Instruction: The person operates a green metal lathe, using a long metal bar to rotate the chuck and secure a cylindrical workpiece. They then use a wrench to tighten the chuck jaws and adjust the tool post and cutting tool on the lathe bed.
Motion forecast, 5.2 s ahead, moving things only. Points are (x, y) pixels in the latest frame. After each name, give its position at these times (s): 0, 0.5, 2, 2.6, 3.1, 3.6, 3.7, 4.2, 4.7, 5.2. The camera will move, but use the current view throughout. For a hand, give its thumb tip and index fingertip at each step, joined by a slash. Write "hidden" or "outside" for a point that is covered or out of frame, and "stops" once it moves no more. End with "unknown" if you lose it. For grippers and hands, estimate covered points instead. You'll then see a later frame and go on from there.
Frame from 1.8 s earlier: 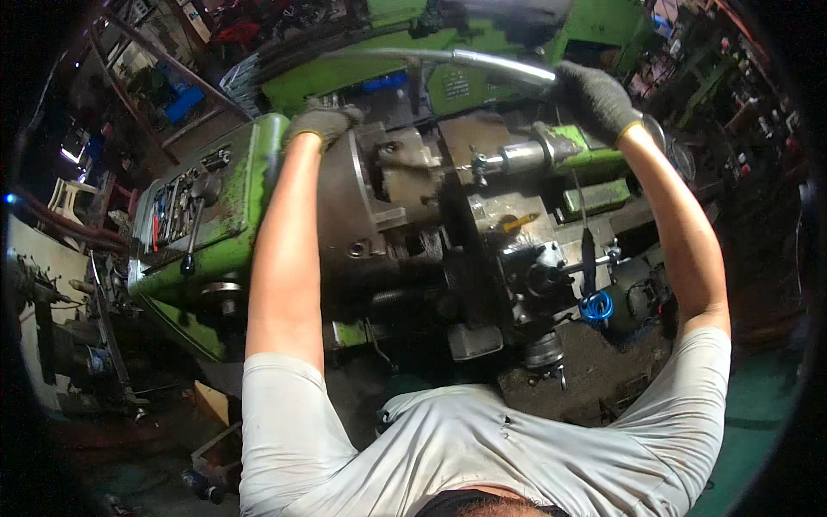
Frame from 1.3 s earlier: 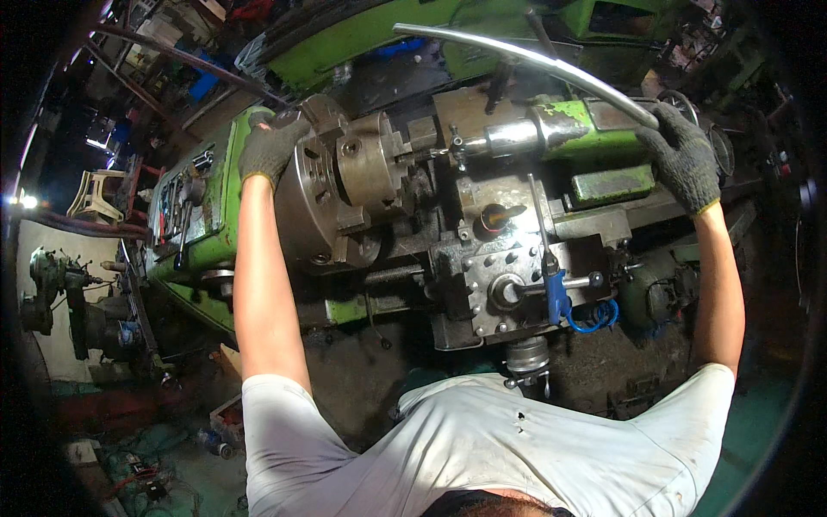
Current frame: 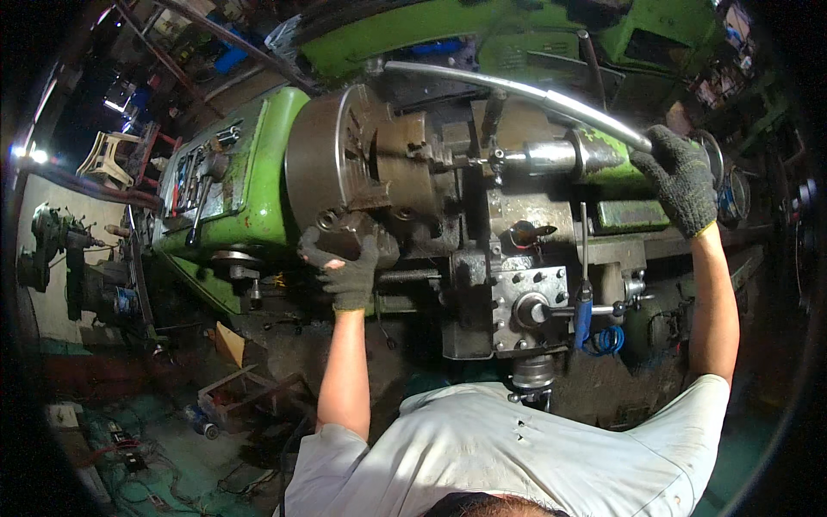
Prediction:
long metal bar with chuck key: (530, 92) (478, 78) (445, 64) (428, 74) outside (516, 56) (500, 55) (477, 52) (453, 60) (454, 72)
round steel lathe chuck: (351, 168) (355, 178) (347, 203) (347, 203) (373, 185) (357, 179) (353, 185) (350, 173) (368, 176) (362, 192)
left hand: (367, 238)/(314, 231) (383, 268)/(354, 258) (371, 89)/(360, 81) (347, 104)/(306, 73) (371, 92)/(345, 94) (356, 134)/(299, 118) (352, 150)/(297, 131) (376, 232)/(315, 217) (401, 266)/(356, 260) (368, 260)/(322, 253)
right hand: (635, 156)/(646, 141) (586, 120)/(603, 105) (576, 66)/(590, 57) (528, 78)/(542, 63) (627, 56)/(646, 47) (610, 103)/(632, 95) (600, 99)/(621, 88) (559, 84)/(588, 79) (524, 88)/(554, 74) (507, 85)/(528, 66)

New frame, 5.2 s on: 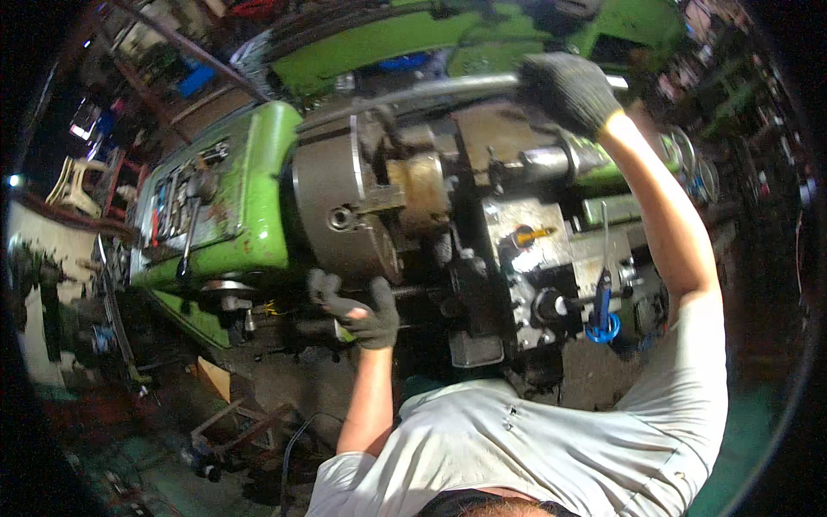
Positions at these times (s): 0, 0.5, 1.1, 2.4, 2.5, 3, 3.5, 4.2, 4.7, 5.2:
long metal bar with chuck key: (465, 85) (492, 107) (459, 129) (459, 85) (456, 77) (449, 79) (459, 75) (170, 214) (278, 377) (304, 343)
left hand: (382, 276)/(332, 273) (359, 105)/(357, 86) (372, 92)/(374, 80) (366, 121)/(354, 105) (367, 115)/(354, 100) (371, 104)/(354, 93) (391, 105)/(374, 89) (251, 229)/(244, 232) (303, 355)/(299, 353) (335, 337)/(330, 331)
right hand: (517, 99)/(533, 80) (552, 141)/(550, 115) (580, 223)/(567, 181) (552, 78)/(562, 65) (552, 72)/(563, 61) (544, 85)/(566, 73) (617, 166)/(630, 138) (655, 361)/(660, 358) (627, 384)/(634, 379) (616, 438)/(620, 436)

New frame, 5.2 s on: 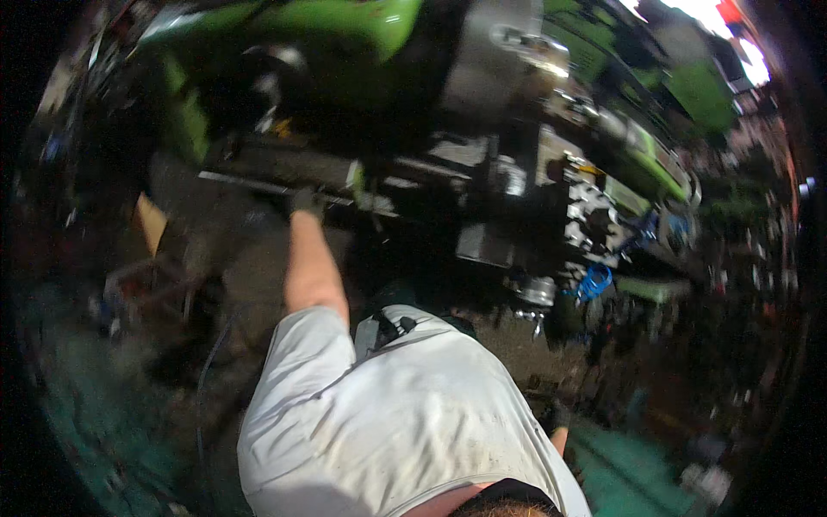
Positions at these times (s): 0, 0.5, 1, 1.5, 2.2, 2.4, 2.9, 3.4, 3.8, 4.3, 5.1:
blue air blow gun: (640, 233) (640, 233) (640, 233) (640, 233) (640, 233) (640, 233) (640, 233) (640, 233) (640, 233) (640, 233) (706, 247)
thin bent control lever: hidden (375, 215) (375, 215) (375, 215) (375, 215) (369, 203) (377, 207) (387, 213) (380, 202) (373, 190) (369, 216)
left hand: (315, 194)/(311, 186) (305, 210)/(295, 204) (347, 254)/(343, 252) (379, 265)/(370, 265) (381, 250)/(372, 249) (372, 224)/(358, 225) (361, 177)/(353, 177) outside outside (382, 202)/(363, 192) (396, 251)/(380, 250)
right hand: (541, 402)/(544, 401) (497, 414)/(500, 412) (508, 372)/(509, 373) (523, 319)/(520, 323) (533, 340)/(531, 342) (531, 344)/(530, 343) (521, 344)/(519, 345) (519, 331)/(518, 332) (505, 353)/(504, 354) (608, 284)/(632, 275) (705, 237)/(703, 221)

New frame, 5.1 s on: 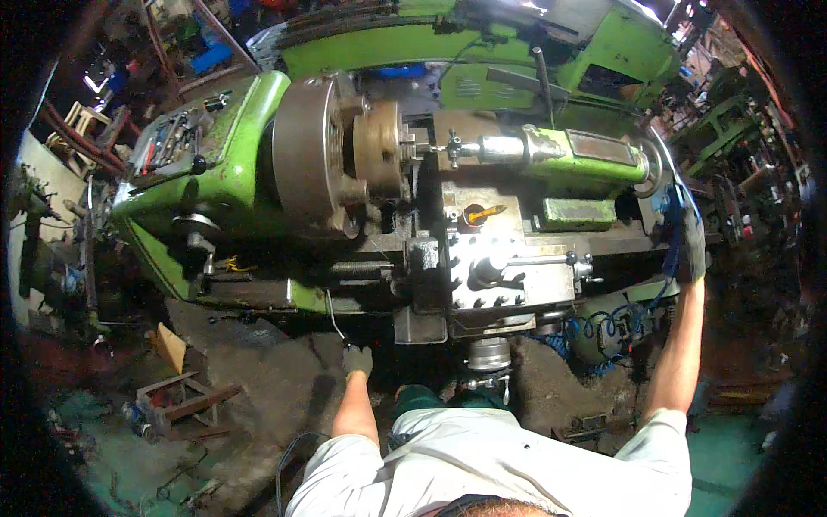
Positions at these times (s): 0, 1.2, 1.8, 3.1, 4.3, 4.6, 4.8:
blue air blow gun: (678, 220) (475, 184) (472, 190) (465, 195) (542, 256) stops
left hand: (369, 348)/(357, 350) (383, 407)/(376, 407) (383, 406)/(376, 407) (384, 404)/(377, 406) (460, 210)/(463, 199) (461, 216)/(464, 201) (428, 240)/(430, 213)
right hand: (673, 207)/(667, 187) (472, 195)/(469, 173) (477, 204)/(472, 174) (465, 213)/(471, 167) (475, 219)/(476, 215) (473, 215)/(464, 215) (491, 211)/(483, 206)

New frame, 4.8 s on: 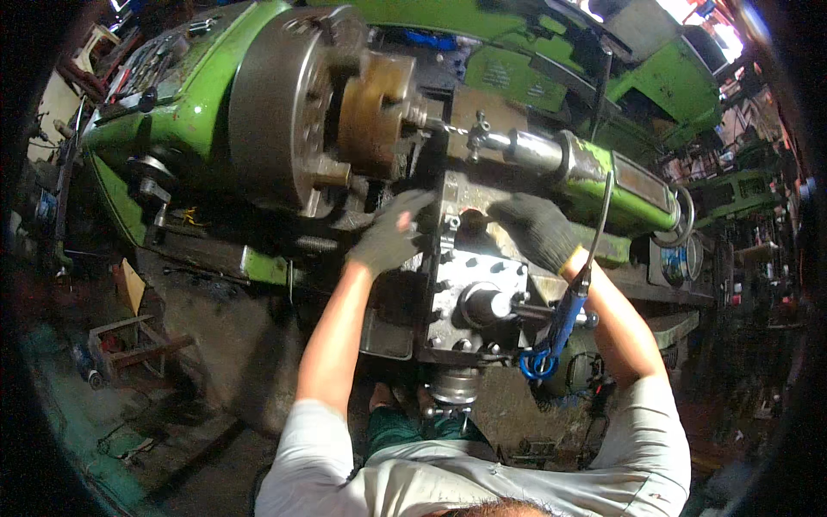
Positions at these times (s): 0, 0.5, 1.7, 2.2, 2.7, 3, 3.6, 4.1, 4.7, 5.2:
yellow-handled brush: hidden (483, 115) (474, 126) (469, 115) (467, 112) (473, 120) (459, 133) (489, 165) (475, 210) (484, 209)
left hand: (417, 235)/(427, 203) (291, 312)/(299, 320) (319, 354)/(307, 355) (322, 367)/(315, 365) (321, 374)/(311, 370) (325, 372)/(319, 371) (325, 385)/(320, 387) (326, 396)/(323, 395) (321, 404)/(318, 402) (323, 410)/(321, 407)
right hand: (503, 223)/(495, 213) (509, 114)/(505, 110) (501, 127)/(498, 115) (492, 96)/(495, 98) (492, 94)/(494, 94) (494, 124)/(492, 112) (476, 168)/(479, 136) (518, 179)/(515, 158) (492, 221)/(486, 205) (503, 196)/(502, 191)

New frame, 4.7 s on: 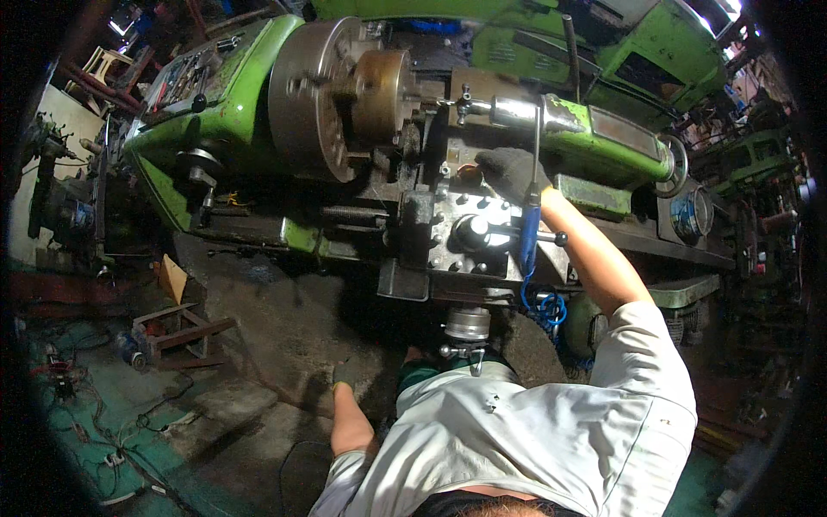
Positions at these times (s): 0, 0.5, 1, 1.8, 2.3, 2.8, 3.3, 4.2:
yellow-handled brush: (470, 167) (482, 167) (461, 92) (451, 92) hidden hidden hidden hidden
left hand: (355, 364)/(353, 363) (357, 371)/(356, 368) (357, 376)/(356, 372) (365, 397)/(360, 390) (363, 405)/(362, 392) (358, 400)/(354, 390) (353, 378)/(348, 370) (335, 342)/(335, 339)
right hand: (485, 175)/(480, 162) (496, 154)/(497, 151) (483, 95)/(482, 87) (468, 82)/(470, 80) (491, 157)/(489, 138) (494, 180)/(470, 161) (559, 169)/(559, 146) (562, 184)/(563, 177)

